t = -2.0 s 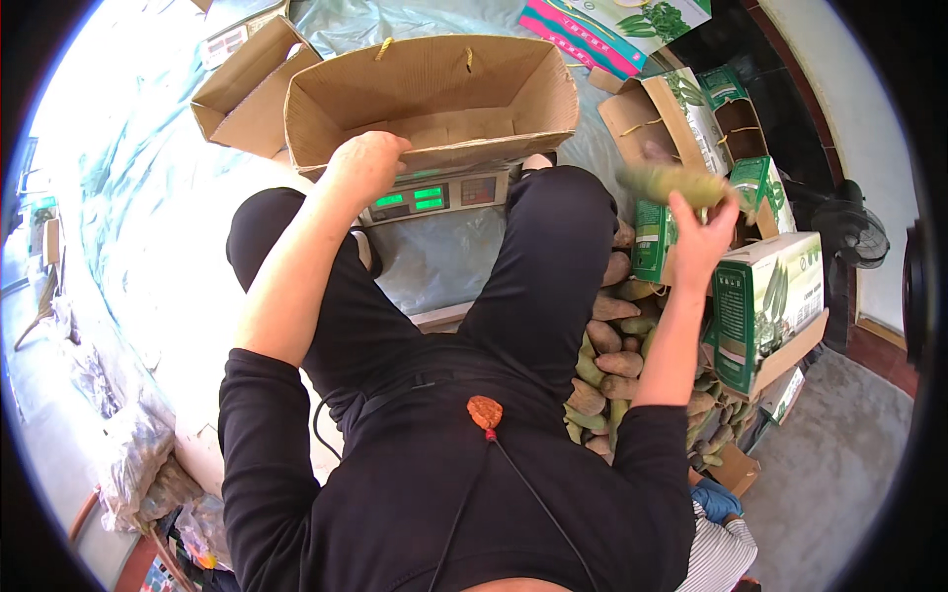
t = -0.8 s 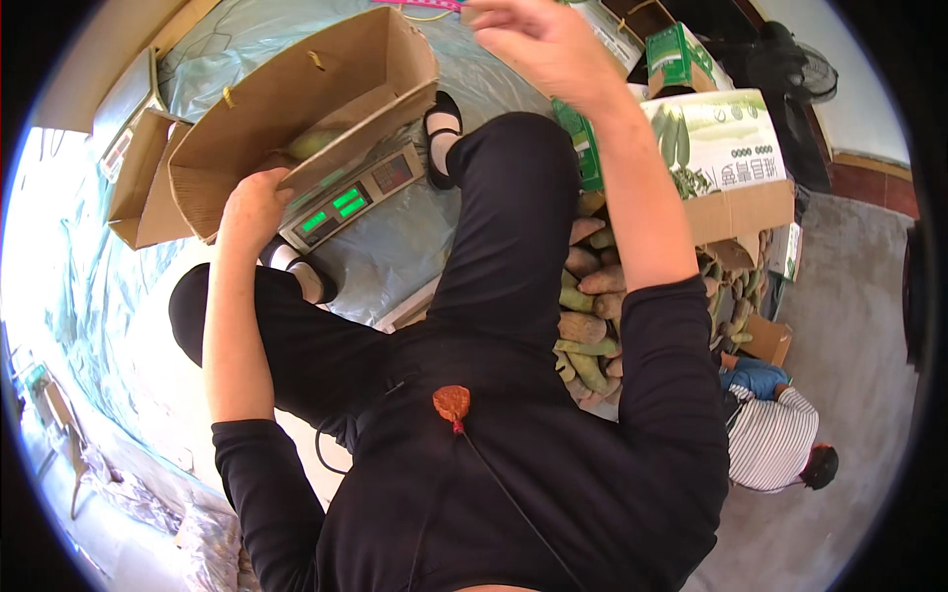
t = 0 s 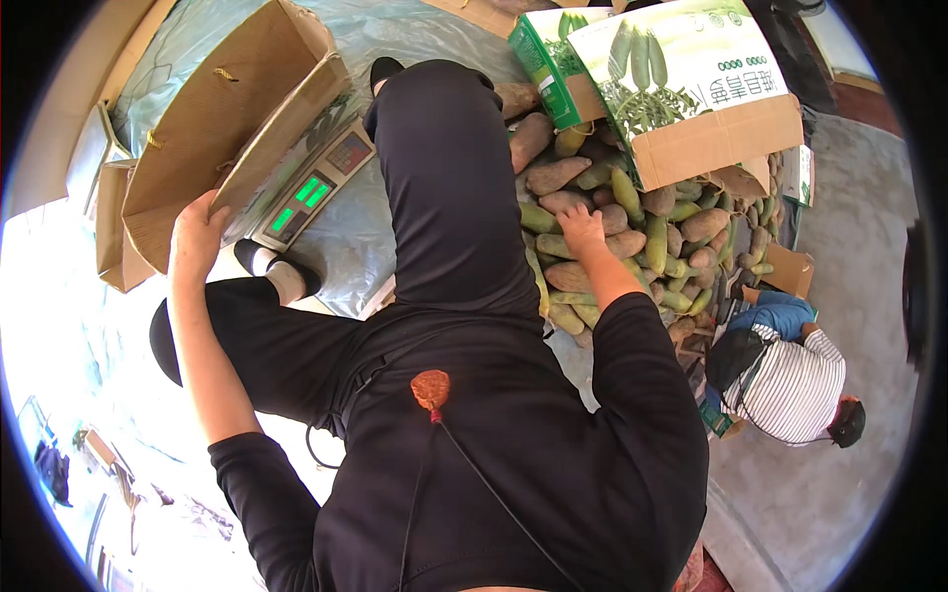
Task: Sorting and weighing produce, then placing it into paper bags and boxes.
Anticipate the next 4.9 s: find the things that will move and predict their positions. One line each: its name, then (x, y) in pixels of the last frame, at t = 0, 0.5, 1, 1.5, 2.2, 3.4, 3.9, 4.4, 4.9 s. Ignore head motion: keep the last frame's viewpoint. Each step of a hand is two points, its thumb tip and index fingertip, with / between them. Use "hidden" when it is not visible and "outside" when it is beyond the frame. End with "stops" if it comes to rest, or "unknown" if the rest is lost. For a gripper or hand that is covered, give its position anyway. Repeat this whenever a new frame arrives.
cardboard gift box with yellow handles: (237, 136) (232, 138) (226, 134) (224, 138) (221, 148) (232, 131) stops
brown sweet potato: (607, 221) (607, 220) (576, 203) outside (297, 109) stops
brown sweet potato: (625, 244) (625, 244) hidden hidden hidden (622, 243) (567, 202) outside (190, 162)
left hand: (226, 209)/(224, 193) (230, 208)/(228, 194) (236, 209)/(235, 191) (239, 208)/(238, 190) (235, 212)/(231, 189) (234, 210)/(231, 192) (232, 211)/(219, 196) (227, 227)/(221, 231) (225, 224)/(221, 226)
right hand: (570, 231)/(562, 218) (583, 232)/(581, 226) (586, 209)/(594, 183) outside (256, 77)/(250, 57) (606, 252)/(601, 235) (571, 214)/(585, 182) (524, 15)/outside (211, 147)/(211, 99)

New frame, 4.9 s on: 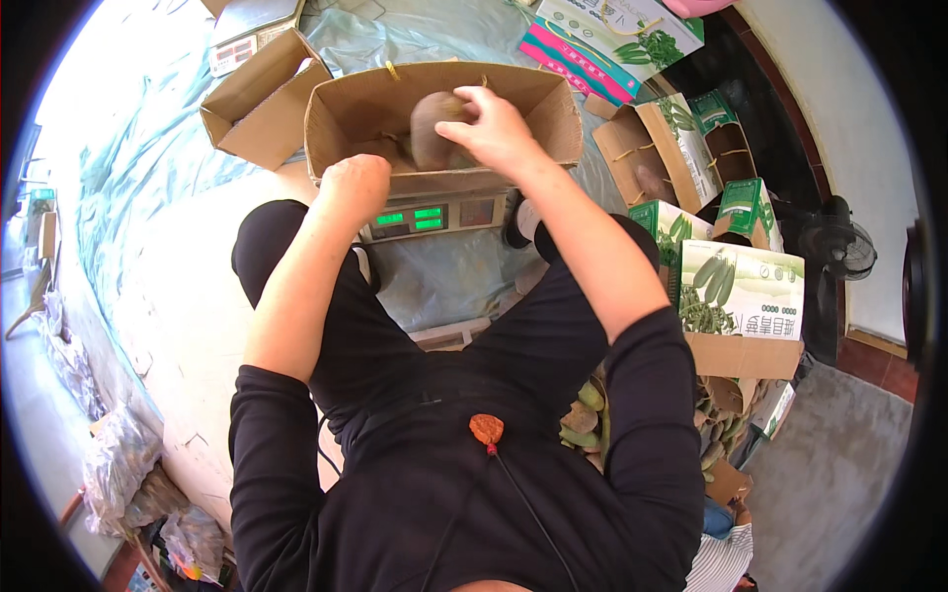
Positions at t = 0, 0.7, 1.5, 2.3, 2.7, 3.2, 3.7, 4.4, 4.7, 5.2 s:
cardboard gift box with yellow handles: (441, 130) (437, 148) (436, 142) (442, 130) (442, 131) (442, 131) (439, 131) (438, 149) (426, 148) (439, 140)
long green radish: hidden (607, 389) (569, 380) (591, 377) (674, 273) (572, 107) (471, 142) stops
left hand: (378, 188)/(371, 185) (377, 185)/(376, 172) (375, 187)/(378, 172) (381, 189)/(387, 172) (383, 192)/(389, 175) (385, 193)/(390, 180) (380, 189)/(387, 174) stops
right hand: (441, 128)/(461, 92) (669, 268)/(664, 248) (568, 391)/(577, 365) (591, 376)/(607, 361) (687, 291)/(710, 280) (593, 108)/(617, 81) (549, 126)/(553, 100) (592, 365)/(600, 357) (564, 387)/(573, 380) (572, 381)/(581, 374)

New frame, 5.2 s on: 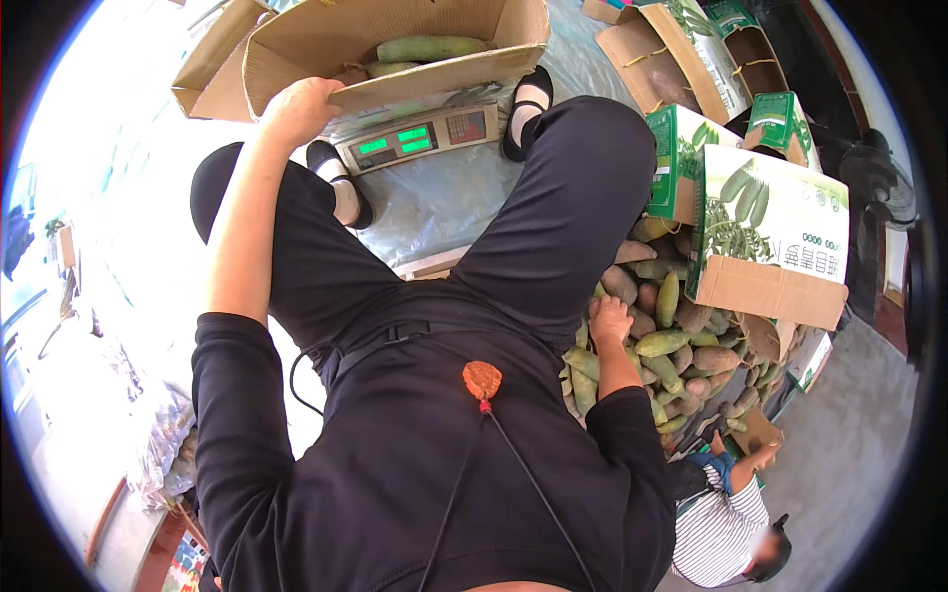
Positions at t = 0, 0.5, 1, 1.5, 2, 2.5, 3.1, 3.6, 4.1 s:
large brown sweet potato: (606, 315) (625, 290) (674, 45) (365, 45) (390, 64) stops
green radish with thin root: hidden hidden hidden hidden hidden (566, 380) hidden hidden (656, 208)
right hand: (592, 310)/(602, 302) (618, 289)/(643, 280) (714, 82)/(755, 56) (391, 10)/outside (703, 103)/(701, 78) (604, 293)/(607, 287) (543, 322)/(557, 322) (569, 331)/(568, 325) (641, 227)/(660, 203)

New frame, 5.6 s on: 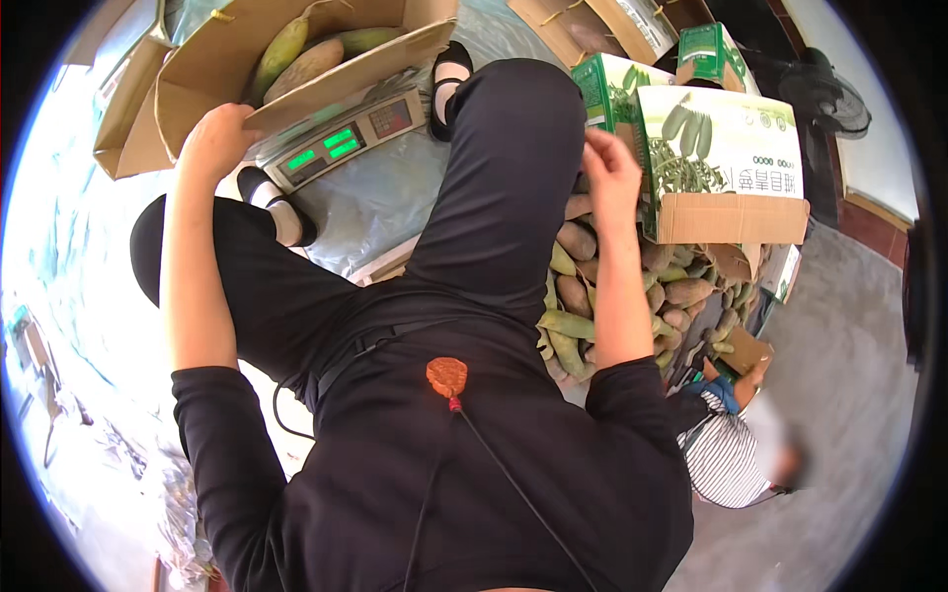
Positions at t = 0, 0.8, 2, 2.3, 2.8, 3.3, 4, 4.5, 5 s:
cardboard gift box with yellow handles: (304, 67) (297, 68) (302, 45) (300, 44) (304, 47) (309, 55) (311, 51) (304, 49) (303, 47)
tapered brown sweet potato: hidden (563, 205) (582, 213) (607, 102) outside (368, 42) stops
large yellow-green radish: (598, 179) (598, 179) hidden hidden hidden hidden (597, 181) (585, 185) (587, 206)
right hand: (582, 145)/(582, 131) (580, 212)/(598, 202) (568, 212)/(589, 204) (610, 120)/(635, 107) outside (544, 18)/outside (601, 175)/(623, 166) (580, 190)/(600, 173) (597, 210)/(602, 199)

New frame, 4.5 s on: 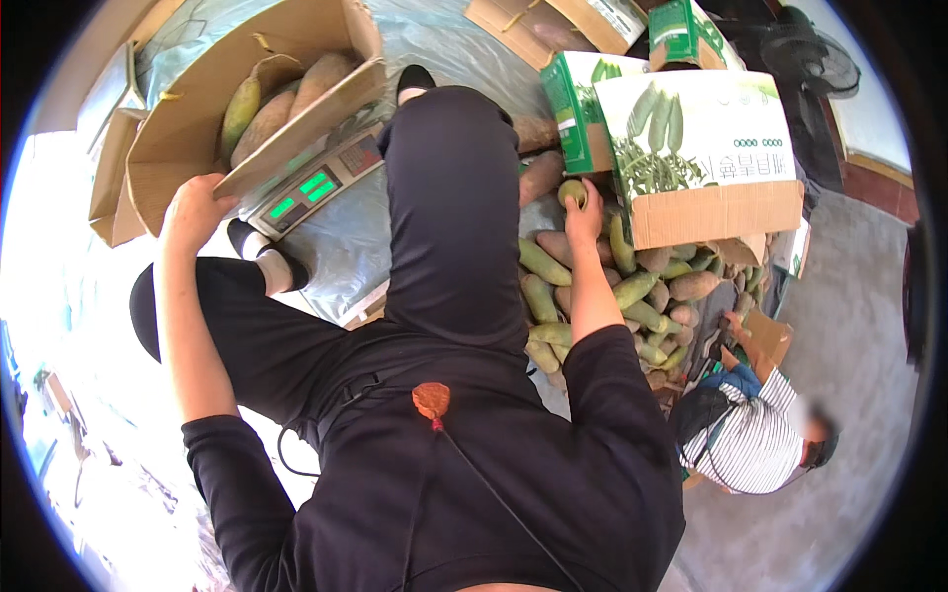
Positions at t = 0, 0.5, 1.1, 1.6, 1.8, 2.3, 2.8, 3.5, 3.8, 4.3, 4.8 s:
large yellow-green radish: (572, 194) (577, 215) (585, 176) outside (321, 14) (219, 128) stops
left hand: (232, 201)/(228, 187) (223, 212)/(217, 198) (223, 206)/(217, 192) (225, 202)/(221, 189) (222, 208)/(218, 195) (225, 208)/(218, 189) (224, 192)/(213, 172) (158, 167)/(135, 150) (139, 190)/(121, 177) (179, 182)/(171, 212) (173, 195)/(175, 206)
right hand: (568, 199)/(586, 179) (587, 219)/(591, 206) (612, 171)/(602, 162) outside outside (295, 8)/outside outside (382, 9)/(414, 16) (376, 22)/(415, 29) (378, 40)/(416, 45) (375, 20)/(396, 17)

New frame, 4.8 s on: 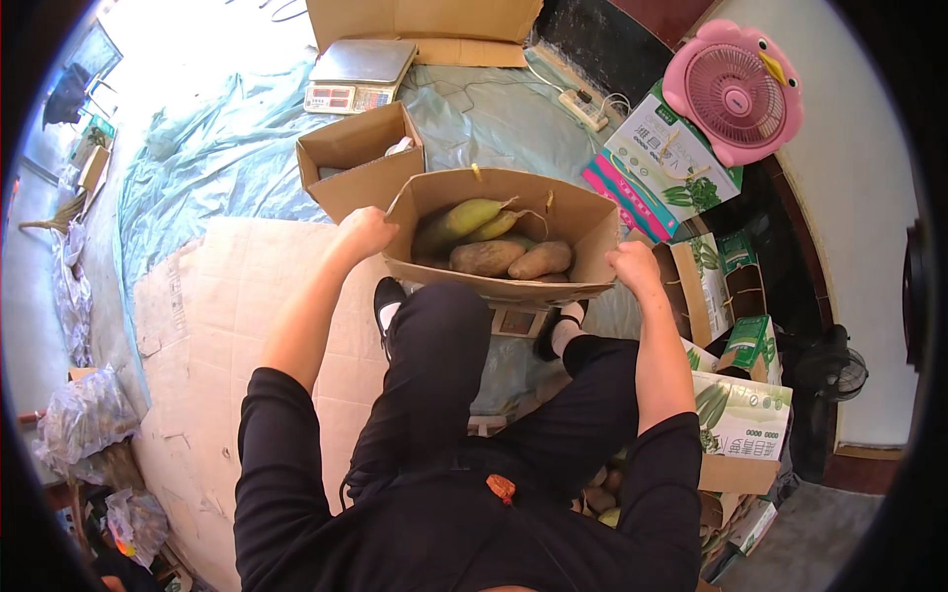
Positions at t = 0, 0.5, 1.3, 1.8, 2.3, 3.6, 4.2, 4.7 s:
cardboard gift box with yellow handles: (501, 237) (328, 282) (279, 395) stops
green and white printed gift box: (736, 431) (736, 431) (736, 431) (736, 431) (736, 431) (716, 418) (722, 277) (521, 236)
left hand: (395, 228)/(381, 234) (248, 342)/(245, 341) (222, 416)/(208, 411) (354, 322)/(344, 305) (338, 373)/(342, 354) (323, 500)/(330, 495) (509, 211)/(525, 192) (478, 234)/(483, 217)
right hand: (611, 256)/(617, 260) (426, 245)/(427, 241) (390, 252)/(393, 251) (587, 296)/(583, 288) (690, 376)/(689, 370) (718, 444)/(724, 442) (712, 320)/(714, 307) (521, 282)/(520, 273)

